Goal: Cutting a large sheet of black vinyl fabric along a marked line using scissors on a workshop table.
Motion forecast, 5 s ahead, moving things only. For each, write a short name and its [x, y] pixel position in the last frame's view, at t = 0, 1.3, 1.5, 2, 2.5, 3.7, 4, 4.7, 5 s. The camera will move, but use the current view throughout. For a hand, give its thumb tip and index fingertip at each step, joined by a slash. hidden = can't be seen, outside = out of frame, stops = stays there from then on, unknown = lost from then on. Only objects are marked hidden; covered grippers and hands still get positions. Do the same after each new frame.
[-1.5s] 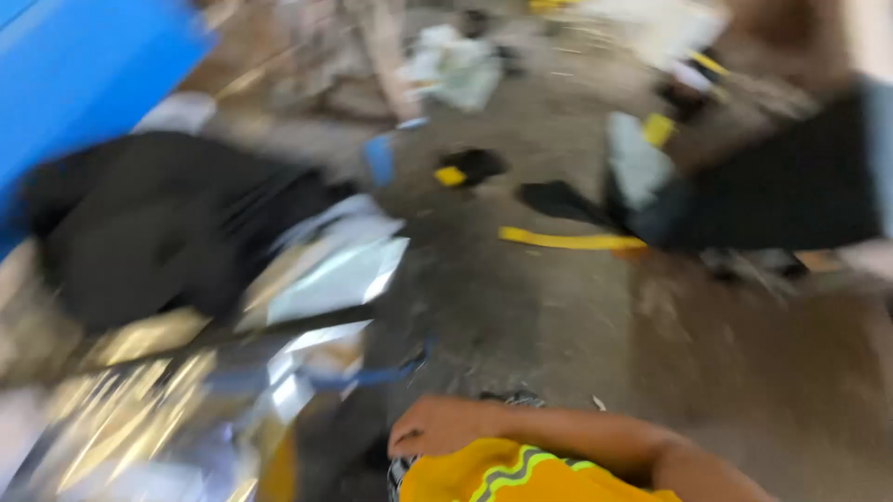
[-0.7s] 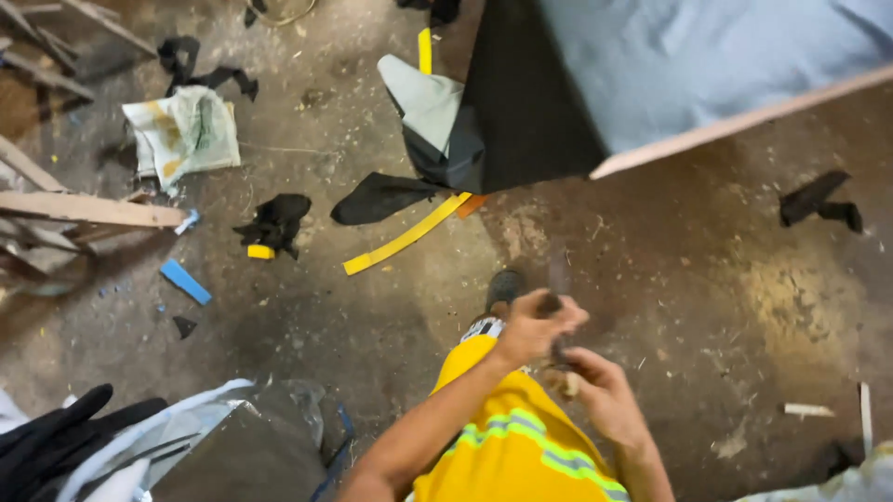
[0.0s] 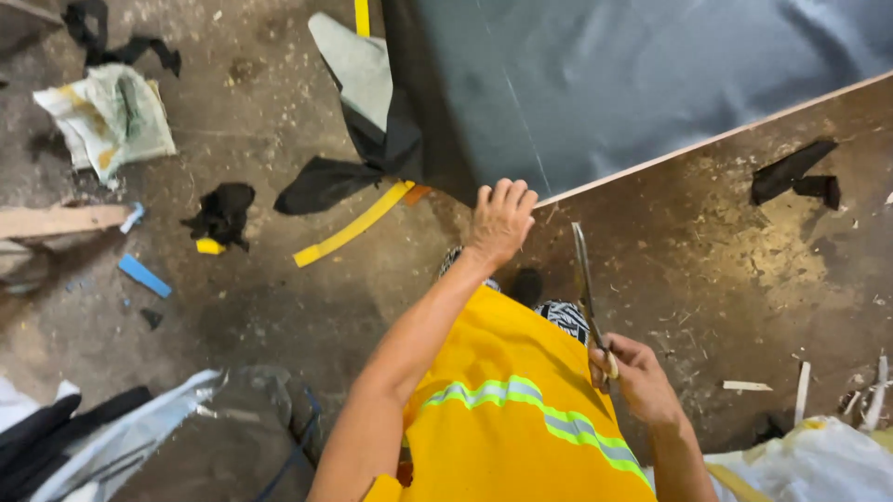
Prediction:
large metal scissors: [589, 307] [569, 229] [569, 225] [567, 220] [565, 219] [554, 190] [554, 192] [542, 156] [542, 158]
black vinyl offcut with grey backing: [426, 119] [439, 128] [441, 128] [440, 124] [438, 124] [436, 120] stops
left hand: [532, 215]/[532, 195] [531, 196]/[529, 199] [531, 198]/[530, 198] [531, 197]/[530, 197] [530, 196]/[530, 197] [526, 190]/[526, 192] stops
right hand: [596, 351]/[594, 363] [570, 262]/[576, 280] [570, 259]/[577, 278] [566, 255]/[574, 271] [568, 258]/[574, 271] [556, 224]/[564, 238] [557, 227]/[565, 238] [546, 190]/[554, 203] [545, 191]/[555, 202]

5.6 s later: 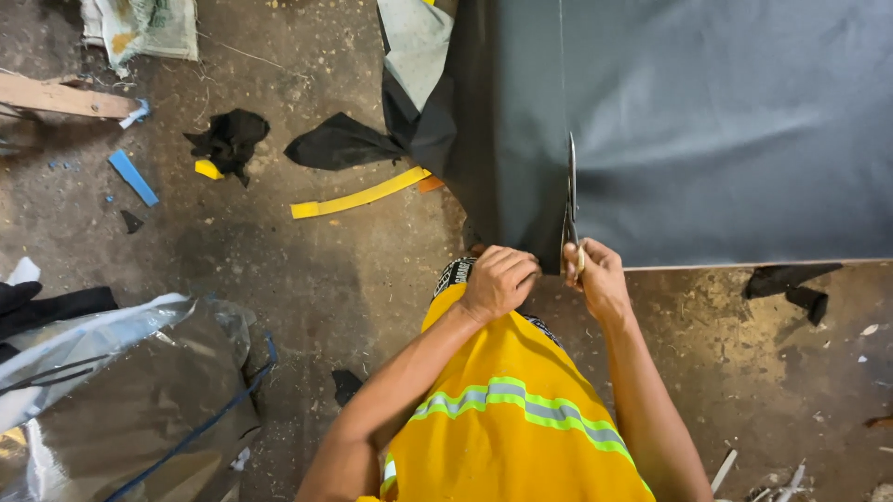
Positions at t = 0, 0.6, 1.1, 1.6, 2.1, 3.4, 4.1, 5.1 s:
large metal scissors: [572, 209] [576, 177] [572, 175] [574, 149] [571, 139] [574, 111] [573, 70] [570, 33]
black vinyl offcut with grey backing: [477, 132] [479, 110] [479, 107] [478, 102] [481, 98] [488, 91] stops
left hand: [539, 271]/[537, 273] [544, 262]/[536, 260] [545, 262]/[534, 262] [542, 259]/[534, 261] [539, 258]/[532, 260] [543, 259]/[535, 258] [545, 254]/[537, 257] [550, 251]/[532, 257]
right hand: [567, 245]/[569, 260] [570, 217]/[573, 232] [566, 209]/[571, 226] [569, 186]/[573, 203] [567, 175]/[569, 192] [570, 147]/[571, 163] [569, 105]/[570, 124] [564, 73]/[571, 92]

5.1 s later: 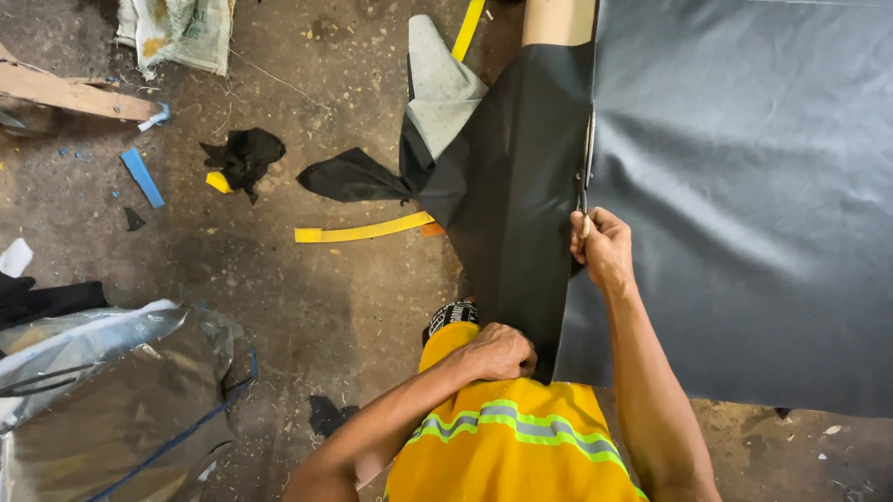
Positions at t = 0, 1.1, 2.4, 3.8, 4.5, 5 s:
large metal scissors: [585, 177] [595, 118] [694, 317] [498, 280] [580, 57] [526, 26]
black vinyl offcut with grey backing: [505, 181] [507, 179] [487, 194] outside stops
left hand: [538, 372]/[521, 371] [534, 371]/[531, 371] [482, 300]/[486, 301] [269, 244]/[275, 255] outside outside
right hand: [574, 210]/[578, 228] [584, 150]/[586, 169] [670, 348]/[667, 357] [465, 296]/[458, 307] [539, 62]/[522, 71] [481, 9]/[469, 9]

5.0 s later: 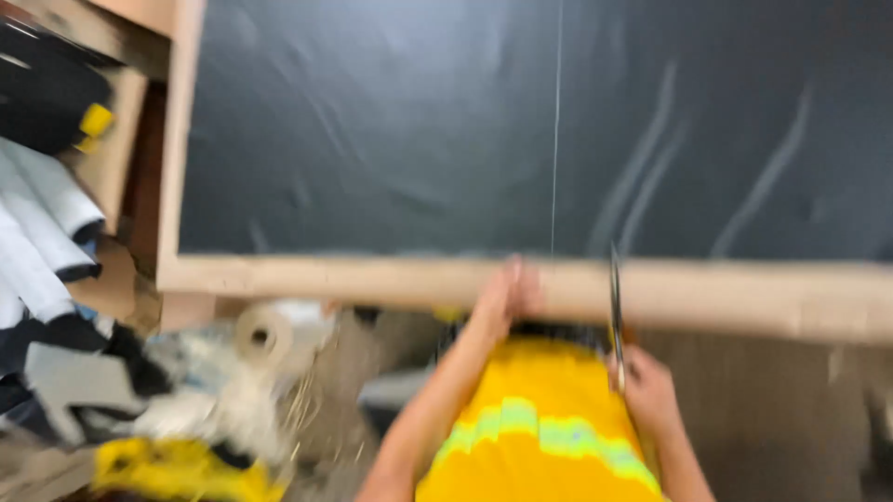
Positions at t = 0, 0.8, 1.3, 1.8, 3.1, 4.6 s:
large metal scissors: [617, 321] [553, 317] [551, 288] [549, 286] [550, 256] [553, 211]
left hand: [518, 269]/[522, 265] [530, 249]/[527, 254] [527, 246]/[528, 250] [526, 248]/[528, 251] [521, 240]/[526, 246] [520, 239]/[522, 244]
right hand: [610, 364]/[609, 375] [550, 350]/[550, 361] [542, 322]/[543, 337] [542, 319]/[542, 331] [539, 289]/[541, 300] [544, 245]/[546, 256]

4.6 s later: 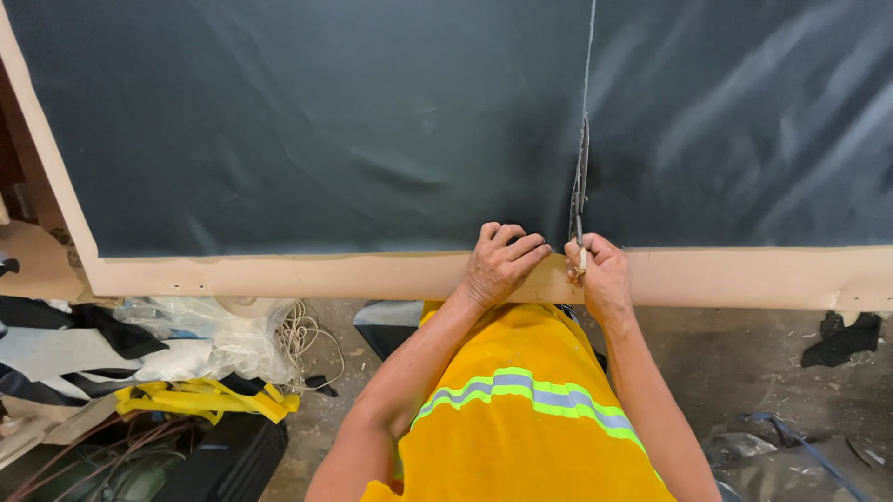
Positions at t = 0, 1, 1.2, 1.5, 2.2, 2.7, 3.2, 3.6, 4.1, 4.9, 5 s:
large metal scissors: [579, 199] [581, 167] [585, 144] [584, 136] [588, 94] [594, 63] [595, 46] [595, 45] outside outside outside
left hand: [542, 253]/[543, 254] [541, 252]/[543, 253] [541, 251]/[542, 251] [540, 249]/[543, 251] [540, 246]/[543, 247] [540, 244]/[544, 247] [542, 241]/[543, 246] [543, 241]/[542, 246] [543, 238]/[542, 243] [547, 242]/[548, 236] [546, 241]/[548, 236]
right hand: [566, 243]/[569, 257] [569, 210]/[570, 222] [574, 187]/[574, 202] [570, 178]/[572, 194] [575, 140]/[575, 157] [585, 108]/[584, 129] [581, 93]/[582, 114] [577, 99]/[582, 115] [588, 43]/[589, 69] outside/[595, 24] outside/[594, 22]

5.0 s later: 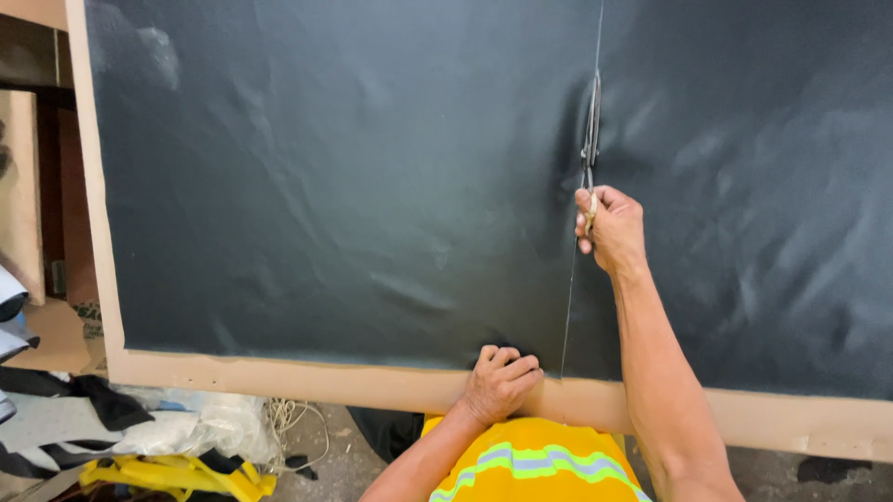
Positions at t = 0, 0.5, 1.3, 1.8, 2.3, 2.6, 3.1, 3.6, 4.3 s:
large metal scissors: [590, 153] [596, 122] [606, 102] [616, 123] [593, 76] [600, 64] [596, 39] [599, 11] outside
left hand: [541, 374]/[543, 370] [539, 371]/[540, 369] [538, 384]/[540, 391] [528, 370]/[529, 379] [530, 357]/[532, 370] [534, 358]/[535, 364] [527, 354]/[533, 362] [521, 350]/[530, 362] [514, 349]/[524, 363]
right hand: [577, 188]/[584, 209] [583, 153]/[589, 175] [599, 135]/[611, 153] [600, 106]/[597, 106] [586, 108]/[592, 121] [595, 86]/[589, 114] [585, 70]/[593, 94] [589, 38]/[589, 64] [592, 1]/[591, 29]

